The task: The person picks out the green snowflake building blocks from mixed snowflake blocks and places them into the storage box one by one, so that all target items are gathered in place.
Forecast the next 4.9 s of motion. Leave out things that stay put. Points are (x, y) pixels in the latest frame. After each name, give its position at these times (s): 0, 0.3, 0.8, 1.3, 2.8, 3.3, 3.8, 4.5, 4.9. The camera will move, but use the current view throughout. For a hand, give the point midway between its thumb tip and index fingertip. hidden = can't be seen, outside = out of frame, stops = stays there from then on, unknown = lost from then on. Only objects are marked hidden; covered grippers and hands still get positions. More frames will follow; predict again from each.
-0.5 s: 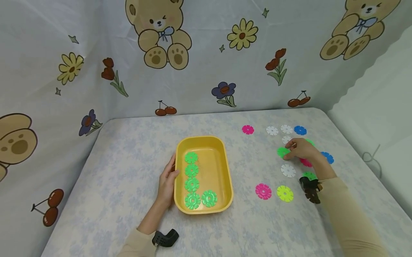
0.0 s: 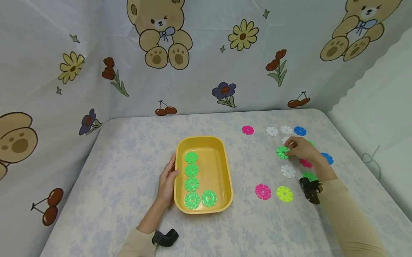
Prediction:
green snowflake block: (283, 152) (280, 151) (266, 148) (236, 149) (206, 181) stops
right hand: (288, 151) (285, 149) (271, 145) (241, 146) (209, 179) (211, 179) (211, 179) (208, 173) (224, 155)

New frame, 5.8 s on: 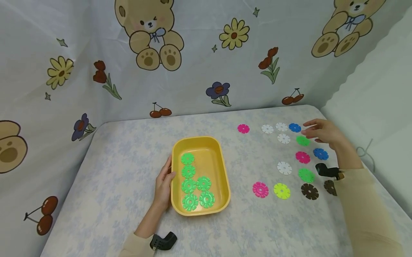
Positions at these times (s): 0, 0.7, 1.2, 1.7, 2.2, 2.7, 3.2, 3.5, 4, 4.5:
green snowflake block: (303, 141) (303, 141) (304, 140) (301, 140) (284, 137) (246, 140) (210, 151) (200, 158) (200, 164) (202, 168)
right hand: (306, 128) (308, 139) (310, 141) (309, 138) (290, 134) (252, 136) (216, 148) (205, 154) (205, 160) (208, 163)

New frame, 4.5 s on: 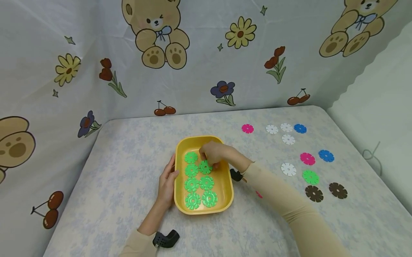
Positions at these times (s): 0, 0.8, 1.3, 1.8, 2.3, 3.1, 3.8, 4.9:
green snowflake block: (310, 177) (310, 177) (310, 177) (310, 177) (310, 177) (311, 176) (312, 174) (271, 149)
right hand: (211, 163) (212, 164) (210, 159) (246, 151) (303, 159) (317, 176) (319, 176) (279, 148)

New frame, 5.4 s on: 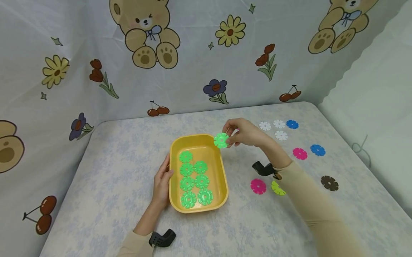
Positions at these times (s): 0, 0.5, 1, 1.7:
green snowflake block: (221, 141) (197, 148) (197, 152) (197, 154)
right hand: (228, 139) (202, 147) (203, 149) (203, 150)

